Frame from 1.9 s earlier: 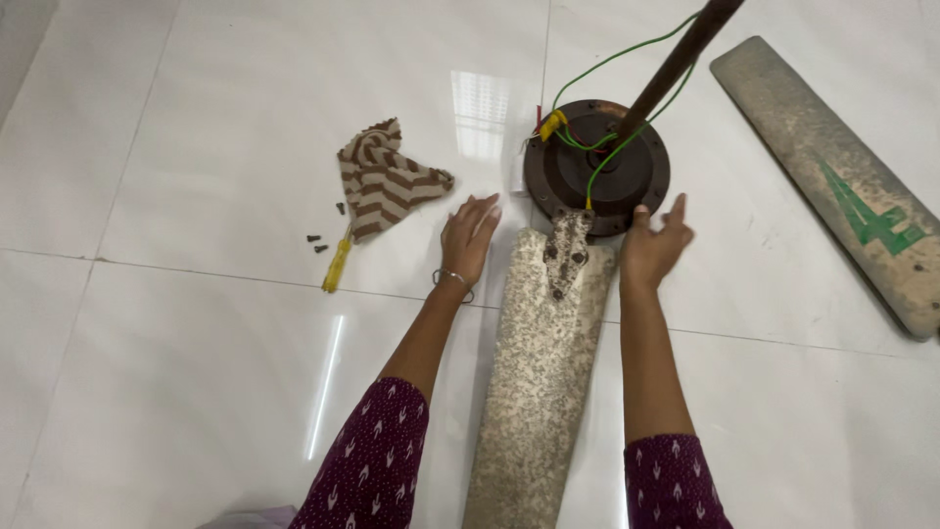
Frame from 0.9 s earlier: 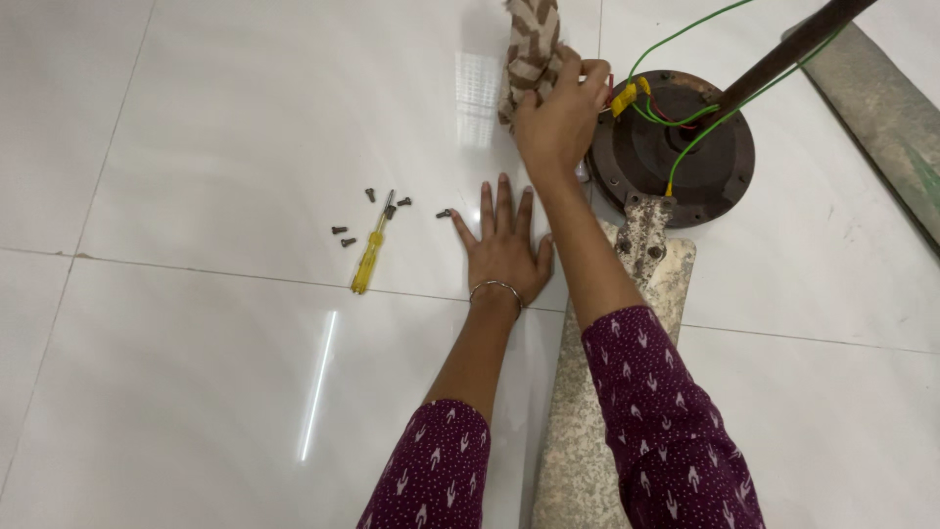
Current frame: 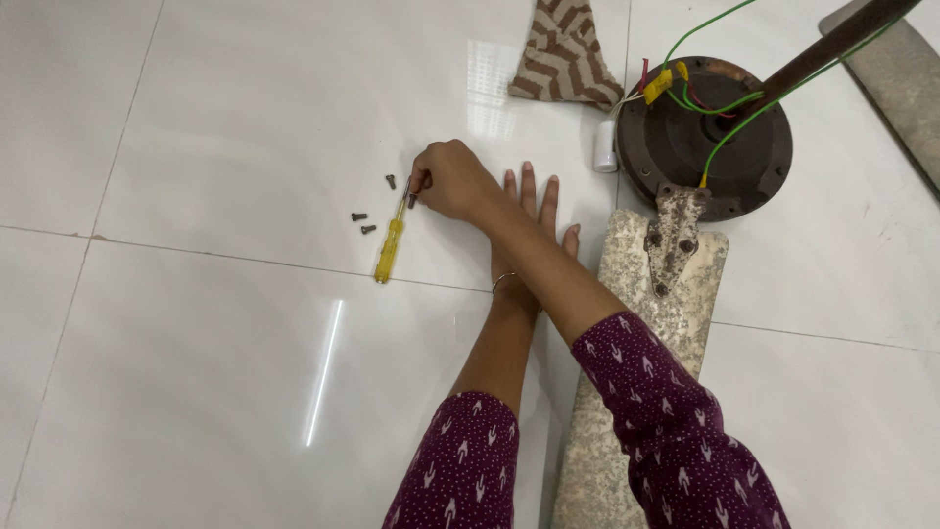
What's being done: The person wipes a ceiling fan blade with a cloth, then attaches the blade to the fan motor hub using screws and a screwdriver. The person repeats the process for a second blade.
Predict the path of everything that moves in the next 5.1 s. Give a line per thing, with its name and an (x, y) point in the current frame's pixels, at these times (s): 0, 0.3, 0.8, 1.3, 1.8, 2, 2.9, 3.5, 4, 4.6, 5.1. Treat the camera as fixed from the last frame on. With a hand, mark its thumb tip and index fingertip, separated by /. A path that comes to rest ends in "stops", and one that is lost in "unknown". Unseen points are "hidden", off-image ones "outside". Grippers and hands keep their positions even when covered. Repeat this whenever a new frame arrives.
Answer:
yellow screwdriver: (392, 238) (392, 238) (392, 238) (392, 238) (392, 238) (392, 238) (435, 228) (766, 364) (764, 328) stops
speckled metal fan blade: (617, 375) (617, 375) (617, 375) (617, 375) (617, 375) (617, 375) (617, 375) (617, 375) (617, 375) (634, 402) (660, 402)
bunch of small dark screws: (379, 209) (379, 209) (415, 177) (388, 164) (353, 211) (360, 218) (700, 257) (800, 325) (823, 337) (814, 320) (814, 320)
left hand: (574, 225)/(551, 174) (573, 228)/(551, 179) (575, 229)/(551, 179) (569, 230)/(548, 184) (573, 233)/(550, 183) (575, 229)/(552, 178) (427, 235)/(414, 220) (765, 313)/(770, 271) (759, 288)/(771, 279) (615, 249)/(600, 264) (636, 220)/(621, 222)
right hand: (422, 194)/(417, 190) (414, 184)/(418, 178) (416, 199)/(419, 186) (391, 172)/(391, 172) (349, 238)/(352, 221) (370, 246)/(360, 235) (721, 228)/(690, 217) (786, 317)/(769, 292) (808, 328)/(803, 317) (741, 223)/(750, 198) (744, 218)/(749, 198)

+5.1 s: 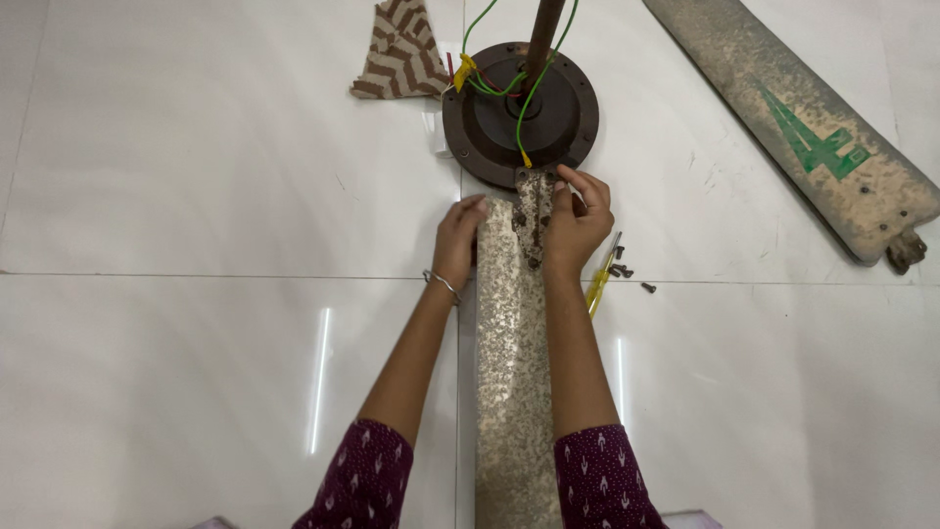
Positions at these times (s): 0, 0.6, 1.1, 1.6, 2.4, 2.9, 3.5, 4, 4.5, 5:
speckled metal fan blade: (514, 360) (508, 353) (472, 353) (479, 345) (478, 348) stops
small dark screw: (557, 179) (544, 181) (546, 187) (544, 178) (532, 174) (526, 175) (530, 173) (524, 178) stops
left hand: (485, 202)/(480, 206) (486, 184)/(491, 185) (493, 225)/(484, 225) (487, 221)/(481, 224) (491, 221)/(488, 221) (487, 221)/(490, 218) (493, 225)/(467, 232) (475, 231)/(465, 217) (457, 221)/(463, 233) (456, 219)/(463, 228)
right hand: (561, 186)/(560, 168) (547, 190)/(548, 172) (549, 195)/(550, 178) (549, 184)/(554, 168) (538, 180)/(535, 165) (530, 180)/(527, 163) (532, 180)/(532, 171) (521, 176)/(530, 195) (525, 179)/(528, 174) (521, 177)/(537, 192)

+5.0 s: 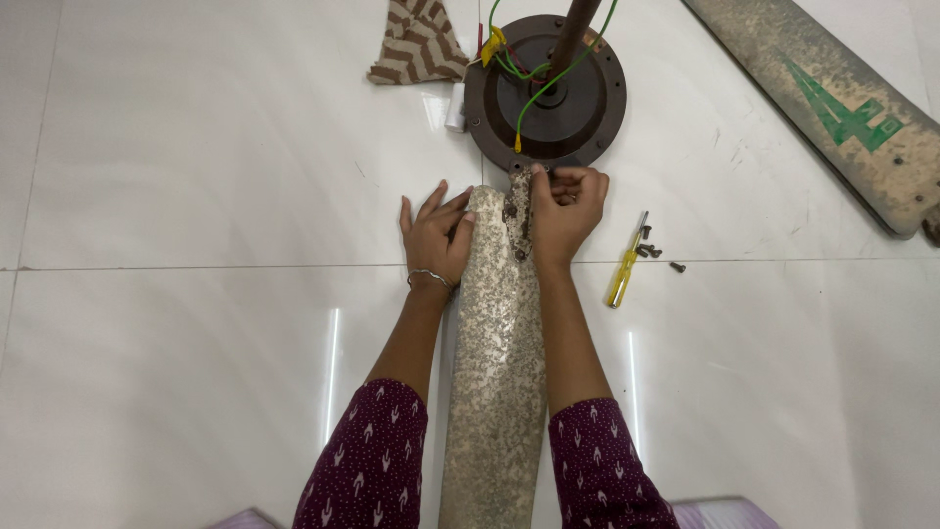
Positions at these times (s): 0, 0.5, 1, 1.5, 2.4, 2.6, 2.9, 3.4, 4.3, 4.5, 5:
speckled metal fan blade: (498, 350) (498, 351) (501, 349) (500, 350) (500, 349) (501, 350) (499, 349) (500, 350) (520, 348) stops
right hand: (538, 170)/(554, 185) (536, 165)/(553, 189) (543, 166)/(545, 163) (541, 169)/(551, 159) (538, 163)/(550, 168) (541, 164)/(549, 166) (541, 163)/(549, 169) (545, 163)/(551, 159) (615, 196)/(624, 179) (644, 256)/(654, 236) (589, 178)/(598, 157)

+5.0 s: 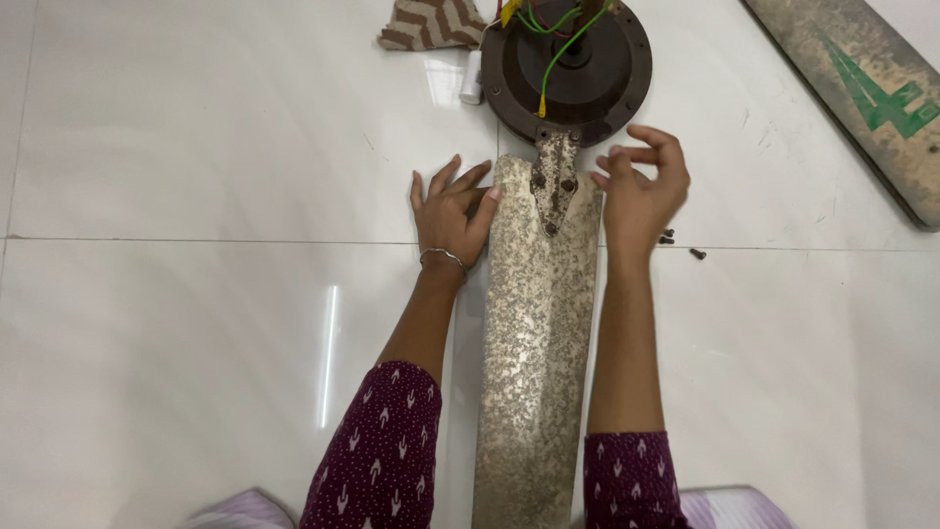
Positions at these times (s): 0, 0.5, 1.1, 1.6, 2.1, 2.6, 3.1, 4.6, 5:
small dark screw: (614, 151) (554, 131) (542, 137) stops
left hand: (500, 189)/(500, 193) (501, 192)/(500, 197) (498, 196)/(499, 200) (499, 195)/(502, 198) (500, 195)/(501, 198) (499, 195)/(500, 197) (497, 197)/(499, 198) (495, 201)/(497, 214) (496, 201)/(496, 214)
right hand: (618, 154)/(629, 132) (560, 138)/(554, 123) (544, 145)/(541, 134) (547, 138)/(544, 122) (539, 138)/(547, 129) (535, 138)/(550, 140) (540, 138)/(546, 134) (537, 149)/(549, 135) (534, 144)/(546, 147)

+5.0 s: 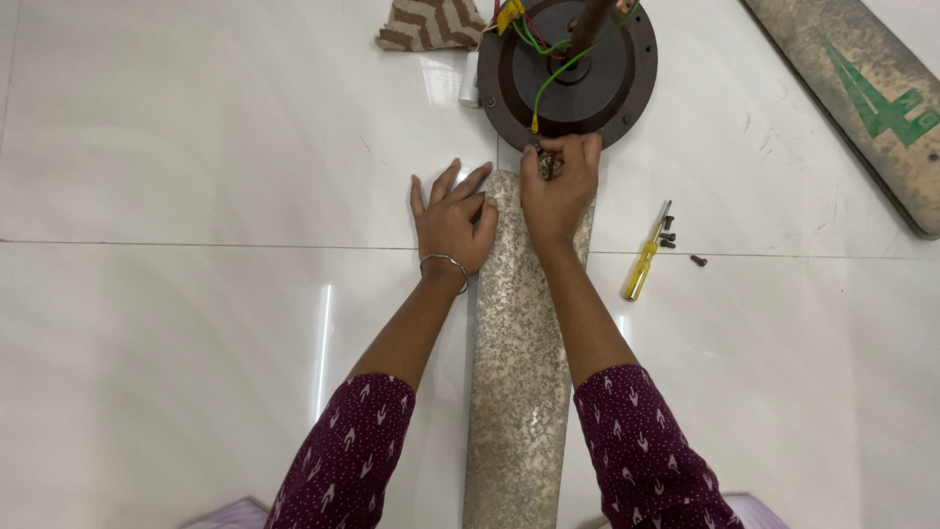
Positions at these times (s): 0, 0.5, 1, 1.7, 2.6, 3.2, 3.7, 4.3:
yellow screwdriver: (646, 257) (646, 257) (646, 257) (646, 257) (646, 257) (646, 257) (646, 257) (647, 216)
right hand: (529, 150)/(541, 152) (533, 151)/(544, 142) (526, 143)/(543, 160) (531, 146)/(543, 150) (537, 141)/(547, 146) (536, 147)/(542, 137) (566, 176)/(596, 157) (658, 232)/(667, 213)

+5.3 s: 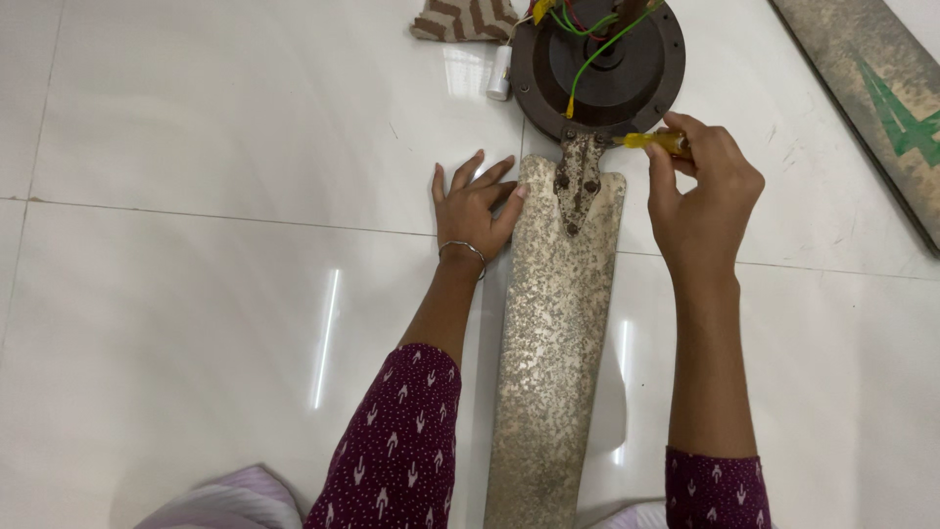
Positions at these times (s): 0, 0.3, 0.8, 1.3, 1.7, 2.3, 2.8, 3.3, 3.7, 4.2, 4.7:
yellow screwdriver: (646, 141) (646, 128) (651, 117) (658, 125) (619, 130) (606, 113) (622, 107) (594, 117) (600, 103) (654, 220) (634, 227)
speckled metal fan blade: (554, 335) (554, 336) (553, 335) (553, 335) (554, 334) (553, 336) (553, 335) (551, 334) (552, 336) (554, 335) (527, 341)
left hand: (525, 189)/(521, 191) (524, 191)/(520, 192) (524, 188)/(520, 190) (523, 189)/(519, 191) (522, 188)/(519, 190) (522, 189)/(520, 191) (522, 189)/(519, 189) (524, 189)/(520, 190) (526, 188)/(520, 189) (520, 187)/(517, 189) (515, 207)/(512, 221)
right hand: (650, 144)/(664, 123) (638, 120)/(666, 138) (639, 116)/(667, 126) (657, 101)/(682, 135) (614, 113)/(633, 120) (588, 109)/(611, 102) (608, 95)/(648, 110) (583, 126)/(591, 114) (575, 95)/(615, 101) (642, 225)/(642, 220) (620, 250)/(619, 237)

